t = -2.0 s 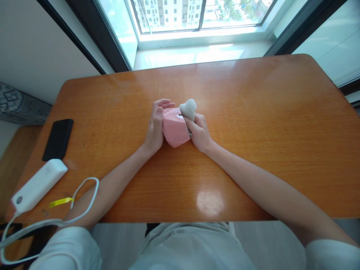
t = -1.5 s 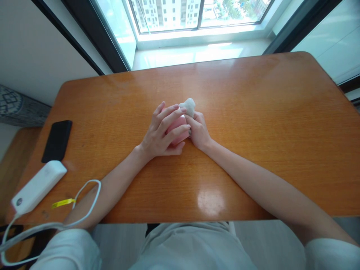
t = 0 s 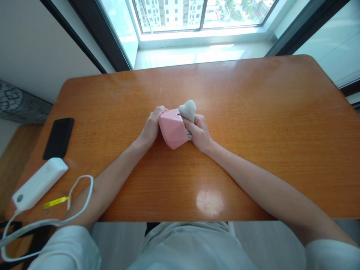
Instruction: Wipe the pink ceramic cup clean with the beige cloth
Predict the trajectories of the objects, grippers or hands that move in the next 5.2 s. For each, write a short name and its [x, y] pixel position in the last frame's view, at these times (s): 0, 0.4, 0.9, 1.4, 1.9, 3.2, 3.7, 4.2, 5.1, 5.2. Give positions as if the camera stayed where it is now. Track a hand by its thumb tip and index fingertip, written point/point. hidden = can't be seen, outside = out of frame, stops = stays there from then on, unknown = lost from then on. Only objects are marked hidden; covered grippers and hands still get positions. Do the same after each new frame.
left hand: [159, 99]/[168, 121] [160, 103]/[166, 105] [179, 130]/[185, 119] [180, 122]/[183, 110] [179, 119]/[176, 114] unknown
right hand: [176, 117]/[180, 127] [177, 114]/[179, 123] [179, 113]/[183, 125] [179, 114]/[185, 125] [178, 115]/[184, 126] [183, 113]/[185, 123] [183, 112]/[183, 121] [183, 111]/[183, 120] [183, 113]/[186, 125] [182, 113]/[187, 125]

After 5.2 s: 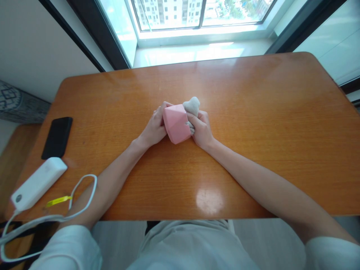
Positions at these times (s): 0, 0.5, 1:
left hand: [180, 119]/[174, 117] [182, 118]/[178, 110] [180, 126]/[184, 110]

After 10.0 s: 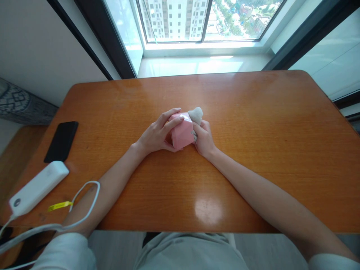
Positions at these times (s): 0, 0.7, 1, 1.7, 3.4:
left hand: [182, 151]/[181, 117] [181, 155]/[177, 108] [180, 147]/[184, 123] [182, 147]/[177, 115] unknown
right hand: [185, 119]/[189, 129] [185, 120]/[186, 128] [186, 119]/[186, 126] [183, 121]/[188, 132] [180, 122]/[181, 130]

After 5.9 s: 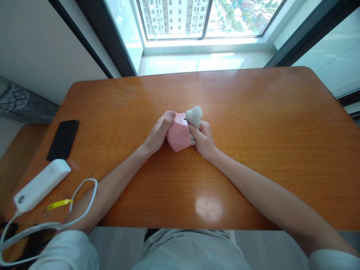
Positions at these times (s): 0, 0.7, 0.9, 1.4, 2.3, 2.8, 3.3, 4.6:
left hand: [171, 111]/[181, 118] [186, 145]/[183, 116] [178, 122]/[180, 115] [183, 151]/[184, 117] [182, 158]/[186, 124] [184, 142]/[181, 115] [186, 153]/[185, 116] [187, 147]/[181, 111]

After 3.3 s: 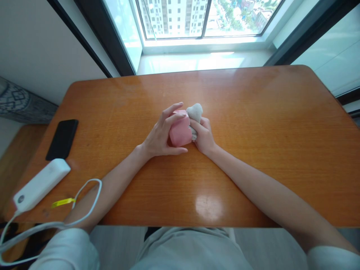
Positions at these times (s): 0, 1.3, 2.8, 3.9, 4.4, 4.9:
left hand: [186, 152]/[184, 114] [186, 146]/[181, 110] [189, 149]/[186, 115] [186, 141]/[178, 112] [183, 124]/[179, 115] unknown

